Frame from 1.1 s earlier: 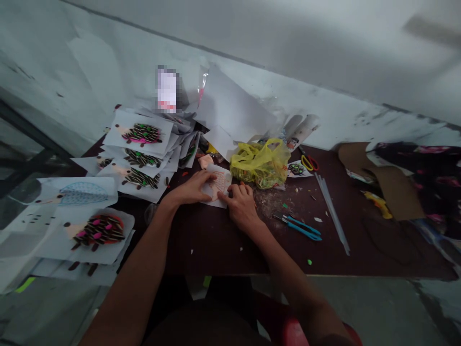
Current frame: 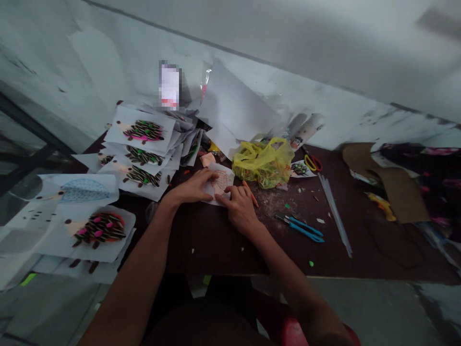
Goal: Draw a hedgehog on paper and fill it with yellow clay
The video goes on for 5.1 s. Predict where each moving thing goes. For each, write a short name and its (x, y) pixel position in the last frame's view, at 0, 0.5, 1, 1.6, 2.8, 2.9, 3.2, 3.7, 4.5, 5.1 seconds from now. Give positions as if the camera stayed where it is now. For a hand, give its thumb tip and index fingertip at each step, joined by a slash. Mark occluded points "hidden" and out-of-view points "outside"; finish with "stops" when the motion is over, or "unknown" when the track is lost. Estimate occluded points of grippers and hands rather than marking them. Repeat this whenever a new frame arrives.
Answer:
left hand: (210, 196)/(220, 178) (211, 196)/(219, 178) (210, 196)/(220, 179) (211, 196)/(219, 179) (203, 172)/(204, 169) (203, 173)/(204, 169) (205, 174)/(207, 176) (213, 171)/(217, 174) (199, 177)/(209, 176) (195, 179)/(208, 176)
right hand: (225, 200)/(213, 195) (226, 201)/(213, 198) (225, 201)/(215, 201) (228, 199)/(218, 196) (224, 200)/(218, 196) (223, 200)/(217, 196) (222, 201)/(216, 199) (228, 199)/(216, 192) (214, 195)/(208, 190) (205, 195)/(199, 189)

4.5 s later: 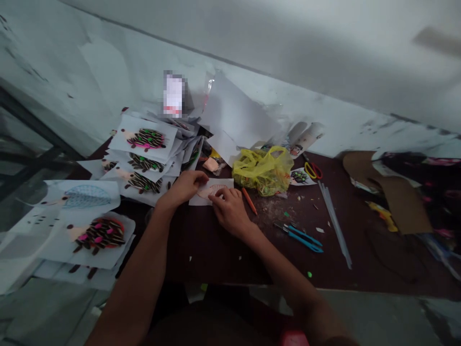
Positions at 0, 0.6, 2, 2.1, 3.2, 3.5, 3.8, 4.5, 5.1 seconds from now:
left hand: (199, 183)/(209, 183) (195, 186)/(208, 183) (192, 191)/(205, 183) (192, 192)/(205, 183) (189, 192)/(205, 183) stops
right hand: (213, 202)/(207, 197) (204, 202)/(199, 196) (203, 200)/(196, 193) (204, 201)/(195, 193) (201, 201)/(196, 193) (206, 198)/(196, 189) (207, 204)/(198, 195) (201, 200)/(198, 192) (197, 198)/(194, 190)

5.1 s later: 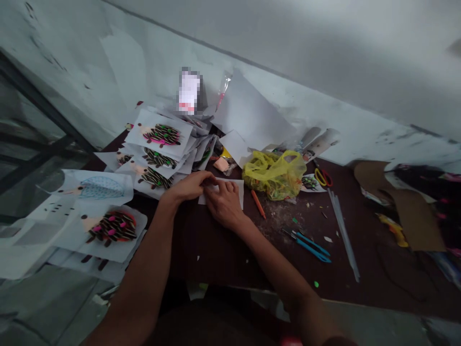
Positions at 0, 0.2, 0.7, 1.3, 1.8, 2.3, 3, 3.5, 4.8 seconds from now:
left hand: (198, 190)/(215, 184) (199, 187)/(214, 183) (201, 186)/(214, 183) (202, 189)/(214, 183) (206, 195)/(214, 184) (205, 196)/(214, 184) (206, 195)/(214, 185) (205, 195)/(214, 185) (211, 198)/(220, 184)
right hand: (206, 197)/(203, 189) (205, 198)/(202, 186) (211, 198)/(208, 191) (225, 197)/(222, 193) (221, 195)/(219, 190) (221, 194)/(220, 186) (218, 199)/(215, 194) (223, 195)/(221, 189) (224, 197)/(220, 188)

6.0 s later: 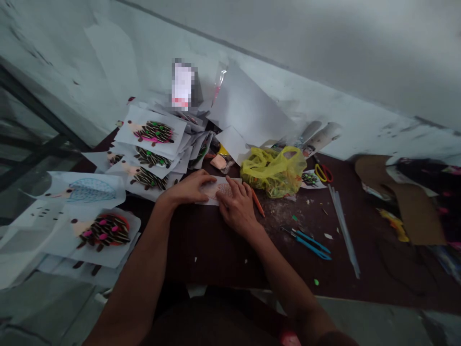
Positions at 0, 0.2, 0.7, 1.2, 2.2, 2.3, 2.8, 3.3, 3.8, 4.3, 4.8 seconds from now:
left hand: (206, 198)/(217, 182) (206, 198)/(217, 182) (202, 196)/(216, 181) (197, 185)/(213, 177) (198, 195)/(214, 180) stops
right hand: (220, 201)/(216, 194) (219, 204)/(212, 194) (218, 207)/(209, 196) (209, 204)/(205, 192) (212, 207)/(206, 197) (212, 207)/(207, 198) (215, 207)/(210, 200) (217, 204)/(214, 195) (219, 199)/(218, 190) stops

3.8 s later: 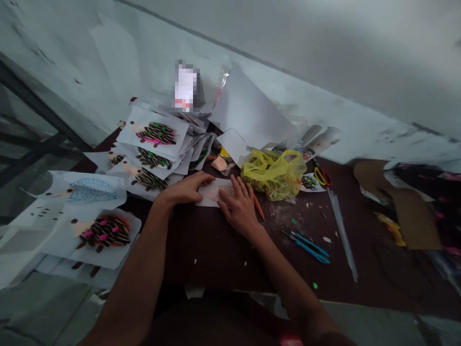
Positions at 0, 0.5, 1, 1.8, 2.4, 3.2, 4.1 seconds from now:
left hand: (197, 196)/(215, 182) (198, 196)/(215, 182) (198, 196)/(215, 182) (203, 179)/(212, 174) (204, 182)/(209, 182) (205, 176)/(210, 177) (206, 175)/(215, 172)
right hand: (219, 201)/(218, 192) (219, 201)/(218, 192) (220, 199)/(218, 192) (231, 193)/(226, 187) (239, 195)/(231, 187) (246, 191)/(240, 192) (247, 190)/(245, 176)

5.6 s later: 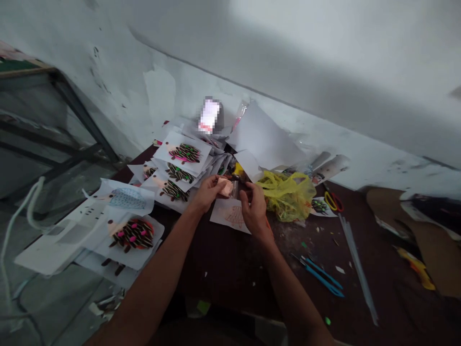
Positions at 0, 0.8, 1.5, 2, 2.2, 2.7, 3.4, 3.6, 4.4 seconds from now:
lump of pale peach-yellow clay: (225, 187) (230, 192) (229, 193) (230, 194) (232, 193) (224, 189) (219, 188) (218, 188) (214, 185)
left hand: (228, 182)/(227, 180) (240, 190)/(235, 190) (241, 192)/(235, 190) (242, 193)/(238, 190) (244, 192)/(238, 193) (223, 185)/(226, 179) (221, 203)/(229, 203) (220, 208)/(227, 205) (229, 202)/(230, 203)
right hand: (242, 191)/(241, 185) (238, 199)/(240, 201) (238, 199)/(235, 199) (236, 200)/(234, 199) (238, 199)/(236, 201) (246, 201)/(245, 202) (231, 217)/(227, 218) (234, 214)/(229, 215) (244, 209)/(241, 212)

